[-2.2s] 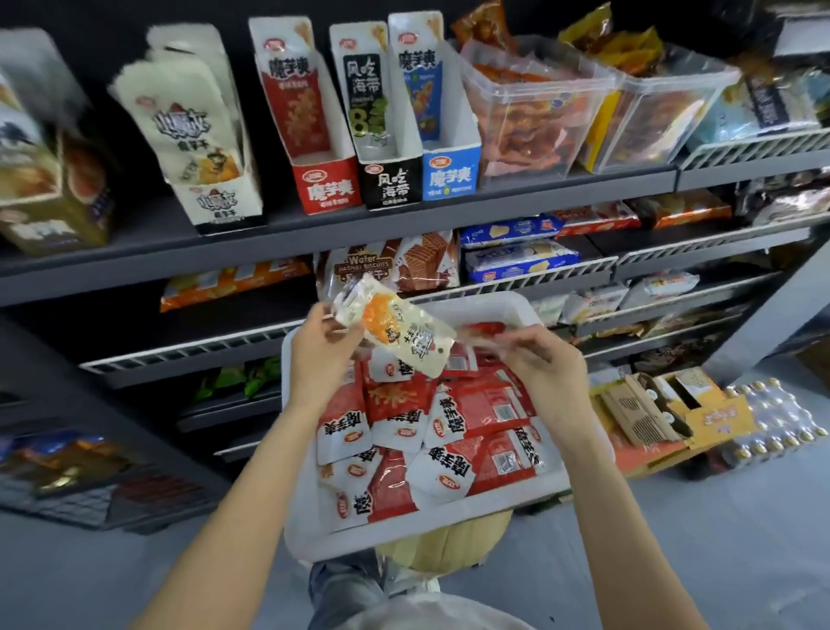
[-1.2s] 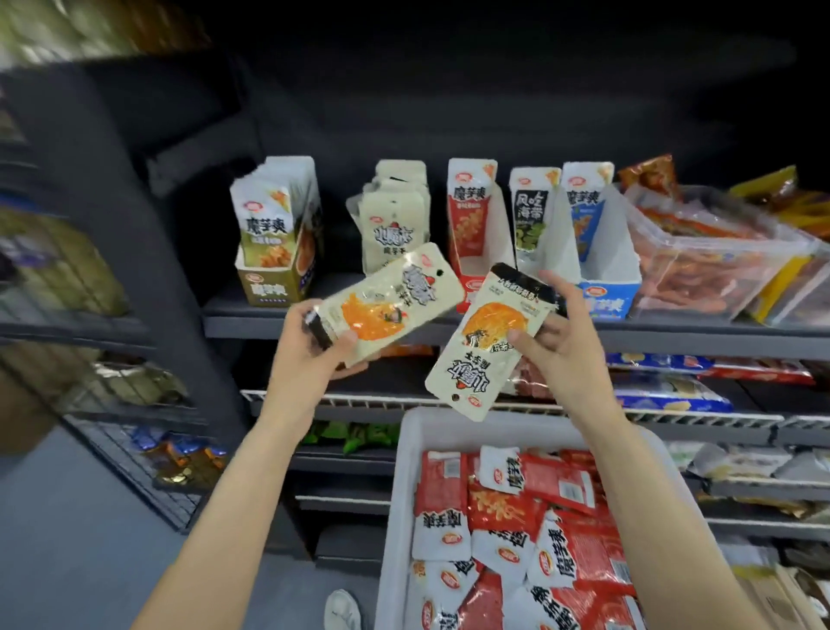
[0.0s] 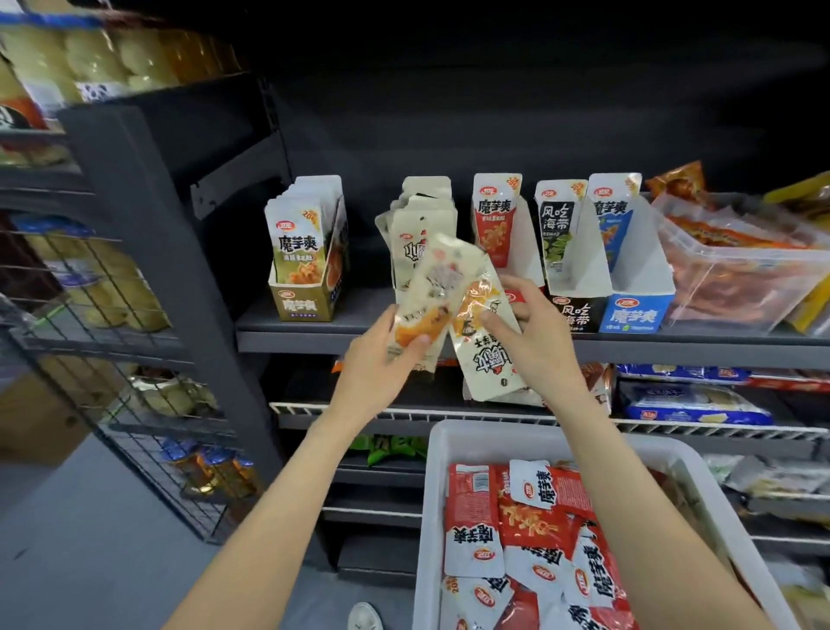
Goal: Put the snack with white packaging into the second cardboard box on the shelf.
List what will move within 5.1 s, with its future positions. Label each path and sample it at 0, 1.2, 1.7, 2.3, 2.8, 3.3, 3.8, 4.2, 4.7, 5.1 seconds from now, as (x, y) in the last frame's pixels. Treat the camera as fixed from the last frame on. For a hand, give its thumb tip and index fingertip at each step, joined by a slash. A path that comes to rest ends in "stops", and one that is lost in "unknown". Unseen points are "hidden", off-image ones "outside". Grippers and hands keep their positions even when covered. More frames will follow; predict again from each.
white snack packet: (434, 296) (422, 252) (410, 228) hidden hidden hidden hidden hidden hidden hidden
white snack packet: (486, 333) (465, 249) (435, 240) (422, 251) (421, 252) (421, 252) (421, 252) (421, 252) (421, 252) hidden
white snack packet: hidden hidden hidden hidden hidden (704, 529) (673, 506) (659, 504) (579, 470) (443, 278)
white snack packet: hidden hidden hidden hidden hidden hidden hidden hidden (673, 489) (580, 360)
left hand: (430, 335)/(425, 304) (415, 269)/(402, 238) (406, 259)/(405, 252) (411, 282)/(396, 249) (462, 365)/(469, 358) (619, 511)/(621, 480) (683, 543)/(650, 484) (636, 518)/(636, 487) (563, 470)/(560, 456) (433, 293)/(423, 276)
right hand: (478, 312)/(488, 279) (496, 236)/(470, 227) (446, 225)/(432, 179) (448, 257)/(445, 214) (530, 382)/(520, 367) (733, 607)/(739, 564) (689, 605)/(675, 552) (683, 538)/(703, 519) (665, 493)/(688, 471) (575, 374)/(583, 350)

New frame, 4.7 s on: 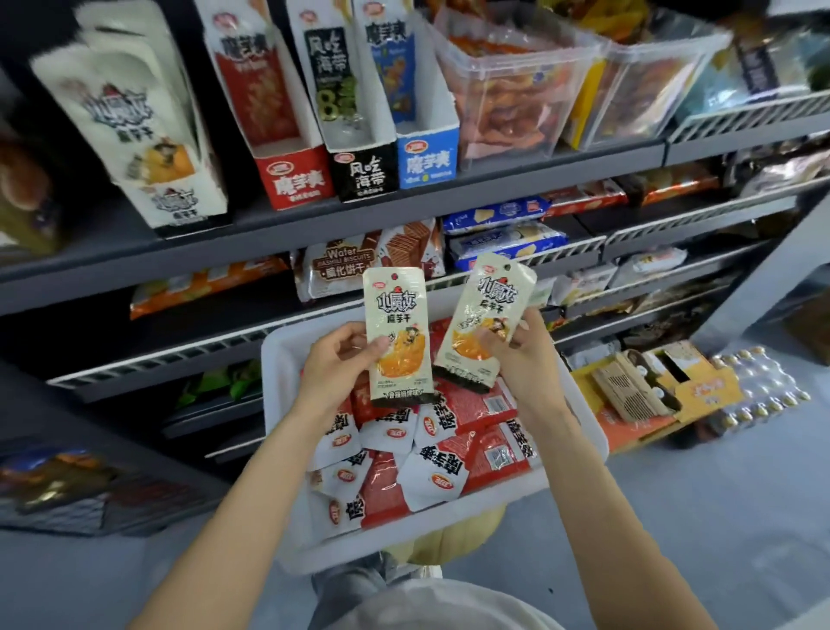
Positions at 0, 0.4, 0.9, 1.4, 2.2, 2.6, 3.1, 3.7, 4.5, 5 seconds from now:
white snack packet: (398, 335) (104, 139) (44, 56) (86, 112) hidden hidden hidden hidden hidden hidden
white snack packet: (484, 322) (320, 207) outside outside outside outside outside outside outside outside
left hand: (389, 340)/(384, 328) (133, 173)/(89, 145) (82, 101)/(34, 74) (116, 152)/(90, 118) (117, 163)/(48, 81) (129, 160)/(47, 76) (115, 139)/(57, 78) (121, 120)/(10, 18) (139, 136)/(55, 4) (42, 9)/outside
right hand: (477, 328)/(494, 303) (365, 239)/(364, 208) (200, 70)/(208, 23) (158, 73)/(162, 28) (123, 97)/(138, 70) (143, 143)/(147, 114) (140, 92)/(169, 113) (135, 139)/(123, 62) (75, 19)/(58, 15) outside

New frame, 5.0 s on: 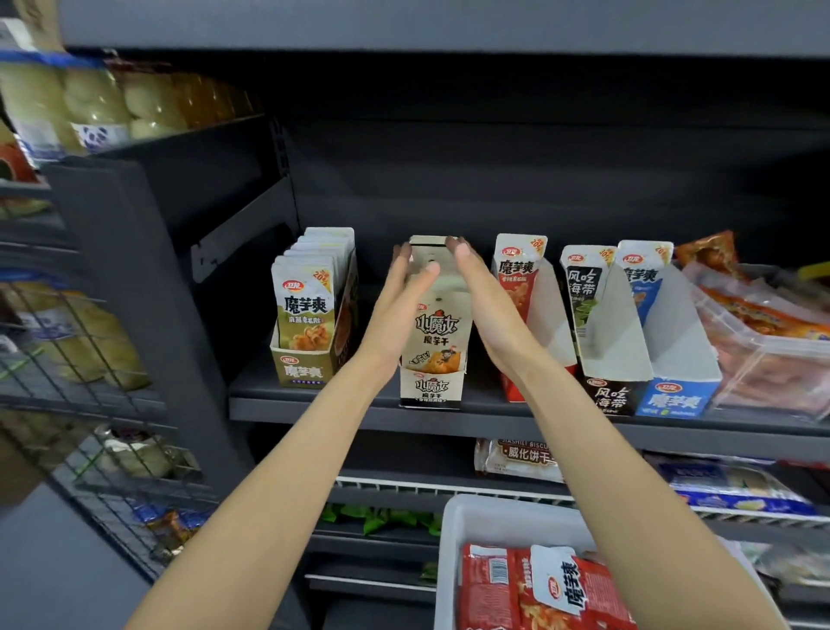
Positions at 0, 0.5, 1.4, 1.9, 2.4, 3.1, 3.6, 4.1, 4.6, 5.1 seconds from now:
left hand: (440, 263)/(414, 240) (428, 245)/(436, 251) (424, 240)/(431, 247) (453, 307)/(408, 262) (435, 364)/(396, 269) (428, 331)/(404, 262) (433, 323)/(406, 258) (454, 286)/(416, 240) (439, 295)/(396, 254) (414, 289)/(407, 272)
right hand: (458, 252)/(449, 242) (454, 232)/(434, 239) (467, 241)/(431, 257) (467, 237)/(429, 256) (458, 283)/(475, 266) (429, 350)/(441, 274) (418, 341)/(470, 261) (427, 330)/(451, 259) (428, 344)/(464, 266) (434, 301)/(454, 280)

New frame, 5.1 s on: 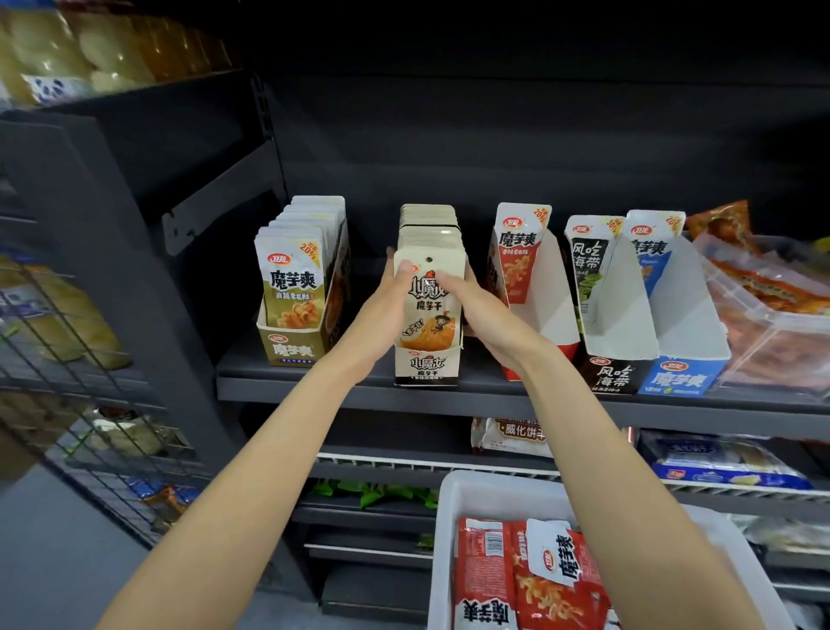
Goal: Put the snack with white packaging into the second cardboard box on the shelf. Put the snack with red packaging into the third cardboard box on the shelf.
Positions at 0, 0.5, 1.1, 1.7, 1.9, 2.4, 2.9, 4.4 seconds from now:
white snack packet: (429, 297) (433, 299) (394, 289) (373, 284) stops
cream cardboard box of white snacks: (427, 360) (429, 360) (393, 350) (373, 344) stops
left hand: (410, 262)/(402, 244) (426, 286)/(398, 242) (390, 286)/(363, 231) (367, 277)/(351, 240) (365, 275)/(348, 235) (353, 278)/(327, 220) (415, 307)/(422, 289) outside/(556, 601)
right hand: (430, 276)/(452, 253) (435, 296)/(463, 242) (398, 290)/(426, 244) (378, 287)/(407, 240) (377, 287)/(406, 240) (367, 278)/(411, 230) (464, 321)/(463, 283) (642, 584)/(620, 538)

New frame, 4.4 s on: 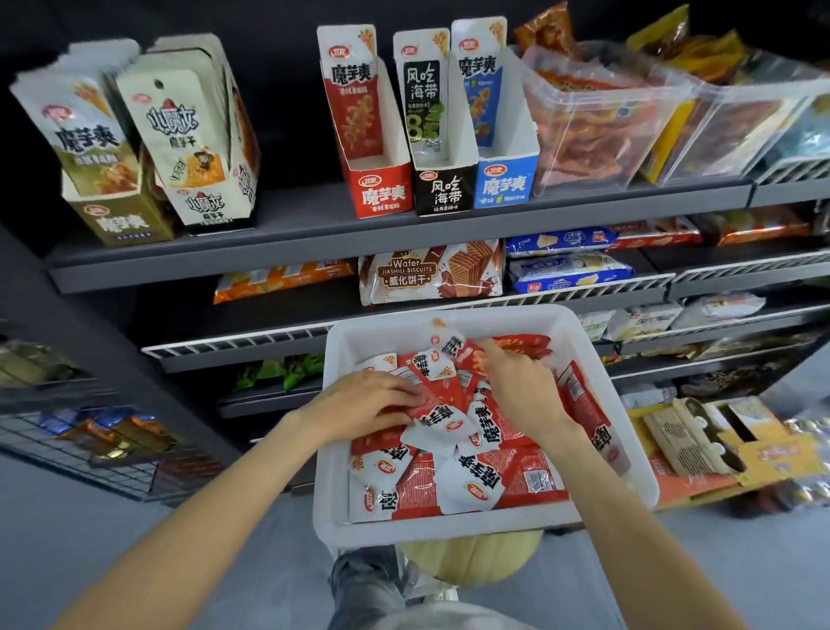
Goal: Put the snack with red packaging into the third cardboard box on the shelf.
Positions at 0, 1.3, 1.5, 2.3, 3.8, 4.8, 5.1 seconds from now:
red snack packet: (396, 396) (333, 33) (350, 42) hidden hidden hidden hidden
red snack packet: (456, 357) (475, 78) (454, 18) (354, 98) (349, 92) stops
red snack packet: hidden hidden hidden hidden (386, 379) (355, 239) (268, 16)
red snack packet: hidden hidden hidden hidden (435, 380) (496, 250) (462, 138)
left hand: (414, 415)/(430, 394) (309, 32)/(286, 1) (327, 39)/(306, 9) (318, 82)/(316, 64) (419, 393)/(412, 365) (346, 230)/(334, 209) (259, 33)/outside
right hand: (494, 363)/(477, 336) (499, 23)/(503, 23) outside (371, 59)/(386, 44) (433, 358)/(459, 342) (539, 220)/(542, 221) (512, 106)/(516, 88)

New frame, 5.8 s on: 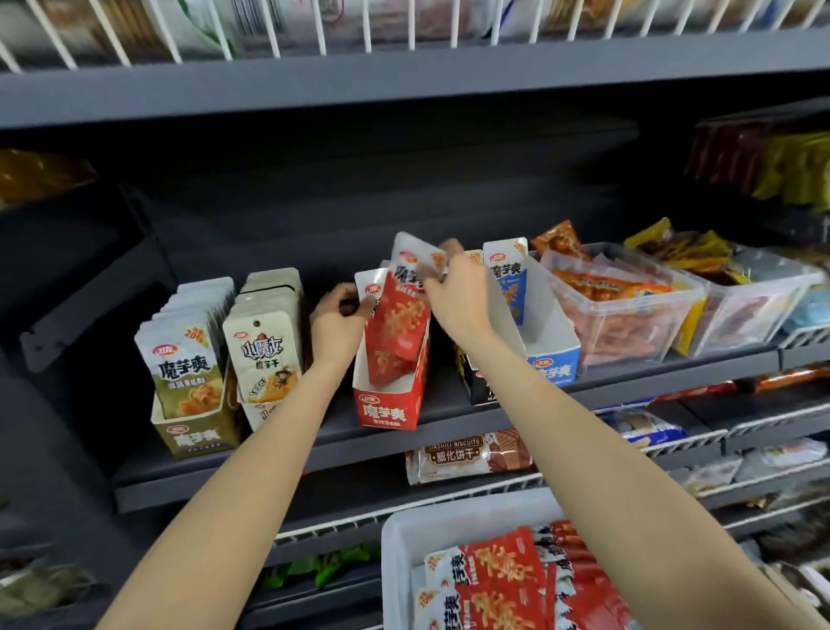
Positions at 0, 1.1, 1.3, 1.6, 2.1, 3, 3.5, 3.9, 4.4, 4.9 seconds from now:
red cardboard display box: (388, 397) (388, 397) (388, 397) (388, 397) (388, 397) (388, 397) (388, 397) (388, 397) (407, 395) (407, 396)
red snack packet: (480, 608) (480, 608) (480, 608) (491, 611) outside (379, 491) (358, 283) (381, 333) (404, 357) hidden
red snack packet: (482, 561) (482, 561) (482, 561) (491, 567) (483, 597) (514, 482) (483, 337) (435, 265) (427, 281) (408, 324)
left hand: (369, 297)/(369, 294) (413, 423)/(425, 412) (463, 526)/(469, 508) outside/(467, 560) outside/(454, 594) (343, 433)/(341, 436) (335, 251)/(328, 259) (371, 285)/(368, 282) (386, 296)/(381, 293) (358, 286)/(358, 264)
right hand: (426, 261)/(435, 252) (472, 485)/(462, 476) (513, 551)/(509, 531) (487, 561)/(484, 533) (487, 623)/(474, 576) (519, 501)/(517, 468) (501, 343)/(504, 312) (452, 277)/(460, 265) (443, 277)/(442, 256) (441, 296)/(454, 266)

